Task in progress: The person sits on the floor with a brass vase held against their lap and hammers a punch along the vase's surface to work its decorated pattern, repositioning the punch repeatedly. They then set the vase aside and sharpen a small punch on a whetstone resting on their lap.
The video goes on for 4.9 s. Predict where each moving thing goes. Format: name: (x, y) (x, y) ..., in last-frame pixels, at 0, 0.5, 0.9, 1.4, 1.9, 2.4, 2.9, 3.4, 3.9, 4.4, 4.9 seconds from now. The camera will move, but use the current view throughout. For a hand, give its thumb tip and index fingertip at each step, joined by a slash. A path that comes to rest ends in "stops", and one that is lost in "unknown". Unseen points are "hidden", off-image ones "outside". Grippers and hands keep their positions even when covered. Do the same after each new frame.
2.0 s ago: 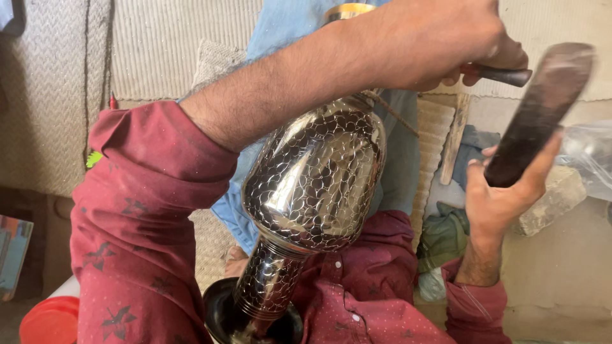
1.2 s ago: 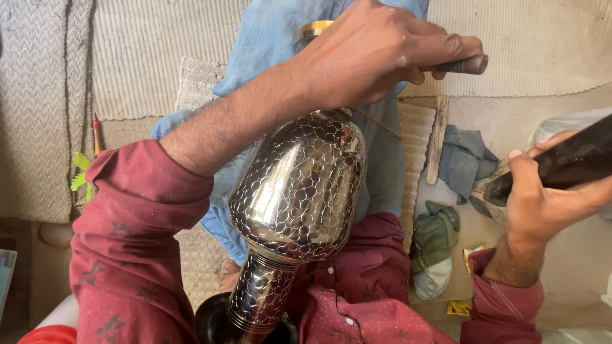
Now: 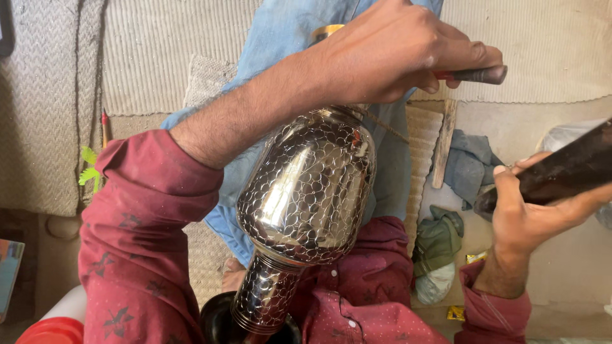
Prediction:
metal punch with red band: (472, 75) (454, 101) (453, 84) (442, 94) (439, 91) (444, 62) (415, 52) (415, 61) (429, 89) (431, 74) (422, 86)
dark wooden mallet stick: (559, 174) (536, 154) (492, 137) (528, 172) (493, 125) (564, 92) (593, 95) (531, 89) (542, 130) (507, 127) (504, 129)
left hand: (431, 77)/(495, 60) (435, 101)/(484, 92) (429, 92)/(480, 77) (415, 97)/(474, 91) (416, 93)/(466, 84) (407, 70)/(466, 37) (391, 71)/(418, 36) (394, 76)/(421, 44) (398, 84)/(450, 75) (395, 77)/(462, 54) (394, 92)/(453, 80)
right hand: (508, 179)/outside (456, 177)/(542, 159) (437, 172)/(501, 151) (455, 171)/(542, 175) (450, 160)/(523, 140) (501, 146)/(591, 100) (540, 136)/(548, 134) (526, 134)/(577, 100) (480, 150)/(568, 133) (446, 164)/(516, 144) (462, 158)/(535, 144)

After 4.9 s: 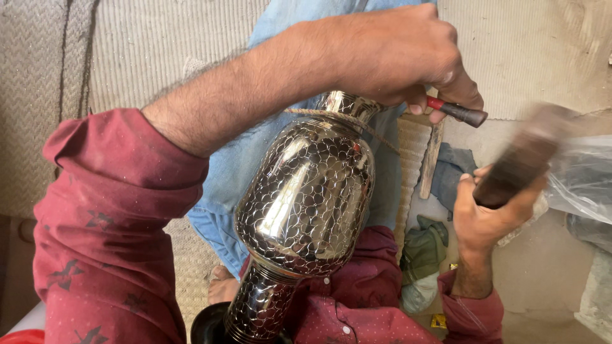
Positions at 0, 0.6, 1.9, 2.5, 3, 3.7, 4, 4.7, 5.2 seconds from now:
metal punch with red band: (453, 110) (448, 92) (424, 78) (440, 81) (429, 93) (421, 57) (397, 32) (372, 34) (369, 36)
dark wooden mallet stick: (521, 158) (516, 116) (602, 151) (517, 134) (562, 198) (573, 65) (572, 41) (491, 32) (494, 23)
left hand: (421, 113)/(487, 107) (418, 93)/(478, 72) (402, 90)/(439, 56) (404, 99)/(479, 70) (401, 105)/(468, 84) (394, 77)/(442, 28) (385, 62)/(406, 7) (373, 58)/(384, 3) (374, 60)/(377, 17)
right hand: (472, 181)/(558, 177) (504, 166)/(590, 145) (549, 155)/(587, 121) (468, 175)/(540, 149) (499, 188)/outside (509, 135)/(586, 78) (551, 120)/(577, 80) (588, 91)/(563, 35) (598, 78)/outside

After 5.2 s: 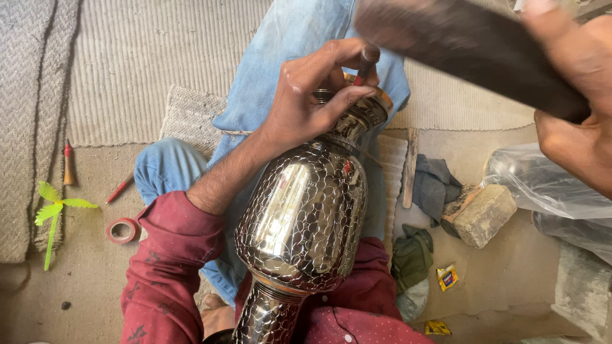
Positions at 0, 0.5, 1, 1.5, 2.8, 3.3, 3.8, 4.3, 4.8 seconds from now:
metal punch with red band: (364, 69) (387, 74) (402, 100) (412, 83) (397, 76) (356, 50) (344, 62) (372, 71) (381, 90)
dark wooden mallet stick: (469, 55) (548, 69) (479, 117) (507, 122) (527, 86) (526, 44) (459, 44) (499, 75) (489, 121)
left hand: (369, 89)/(372, 53) (381, 95)/(400, 61) (386, 116)/(423, 81) (396, 109)/(436, 73) (381, 98)/(407, 58) (364, 75)/(364, 27) (361, 75)/(360, 34) (370, 93)/(385, 52) (364, 106)/(396, 81)
right hand: (557, 100)/(517, 36) (561, 124)/(603, 64) (506, 157)/(536, 123) (486, 165)/(543, 134) (518, 137)/(560, 86) (541, 86)/(536, 86) (539, 75)/(532, 47) (534, 112)/(539, 52) (526, 147)/(563, 124)

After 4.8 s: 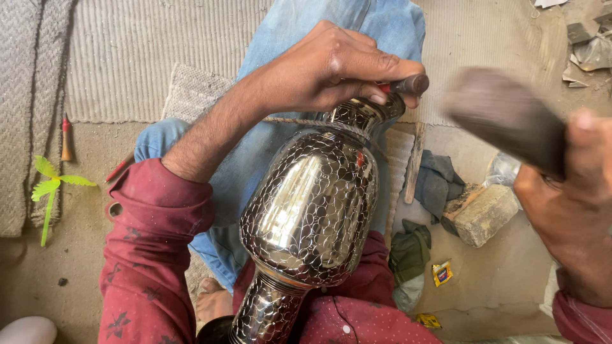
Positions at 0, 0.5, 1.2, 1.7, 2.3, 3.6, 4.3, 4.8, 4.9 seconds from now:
engraved brass vase: (309, 208) (309, 208) (309, 208) (309, 208) (309, 208) (309, 208) (328, 205) (334, 215) (333, 216)
metal punch with red band: (402, 86) (403, 62) (403, 81) (401, 63) (364, 39) (371, 71) (263, 133) (315, 161) (317, 152)
dark wooden mallet stick: (509, 122) (519, 111) (526, 105) (555, 64) (556, 31) (463, 63) (444, 215) (388, 219) (394, 220)
left hand: (382, 102)/(419, 77) (384, 90)/(416, 51) (383, 96)/(417, 65) (385, 87)/(411, 50) (377, 61)/(385, 3) (381, 83)/(401, 54) (275, 144)/(273, 119) (319, 176)/(330, 157) (317, 167)/(327, 147)
right hand: (544, 150)/(591, 130) (539, 140)/(592, 114) (551, 145)/(564, 138) (537, 109)/(537, 79) (549, 84)/(551, 34) (550, 92)/(543, 21) (409, 256)/(422, 201) (379, 271)/(374, 222) (381, 269)/(377, 221)

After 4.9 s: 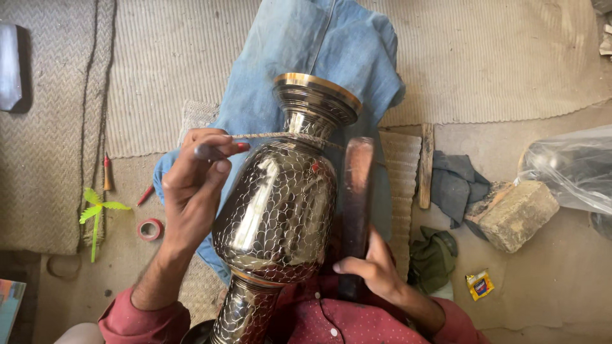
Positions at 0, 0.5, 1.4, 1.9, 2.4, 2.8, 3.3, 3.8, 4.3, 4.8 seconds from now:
metal punch with red band: (220, 150) (239, 147) (413, 104) (409, 131) (406, 137) (406, 138) (408, 127) (405, 127) (408, 115) (394, 107)
dark wooden mallet stick: (356, 216) (361, 217) (464, 211) (463, 194) (486, 200) (464, 183) (499, 193) (472, 162) (453, 139) (520, 137)
left hand: (226, 163)/(228, 145) (243, 163)/(247, 142) (394, 116)/(427, 93) (386, 133)/(432, 128) (383, 133)/(421, 132) (392, 134)/(424, 140) (386, 130)/(432, 119) (387, 127)/(432, 124) (368, 117)/(429, 98) (354, 106)/(398, 91)
right hand: (342, 266)/(341, 219) (350, 267)/(345, 223) (386, 195)/(408, 179) (395, 196)/(416, 188) (423, 188)/(485, 176) (413, 174)/(494, 166) (438, 177)/(534, 184) (414, 166)/(499, 151) (427, 181)/(484, 148) (462, 167)/(504, 145)

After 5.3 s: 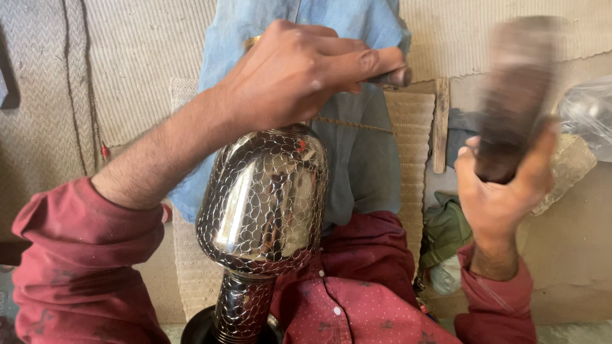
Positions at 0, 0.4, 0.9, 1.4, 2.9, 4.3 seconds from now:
metal punch with red band: (384, 76) (386, 97) (393, 91) (388, 90) (331, 40) (357, 68)
dark wooden mallet stick: (514, 100) (433, 124) (447, 125) (513, 168) (561, 58) (537, 156)
left hand: (358, 81)/(408, 56) (362, 98)/(406, 84) (367, 96)/(423, 82) (359, 95)/(423, 83) (310, 57)/(331, 21) (320, 64)/(366, 45)
right hand: (467, 147)/(545, 123) (417, 151)/(484, 130) (416, 154)/(474, 134) (435, 158)/(520, 162) (511, 112)/(545, 85) (492, 140)/(568, 120)

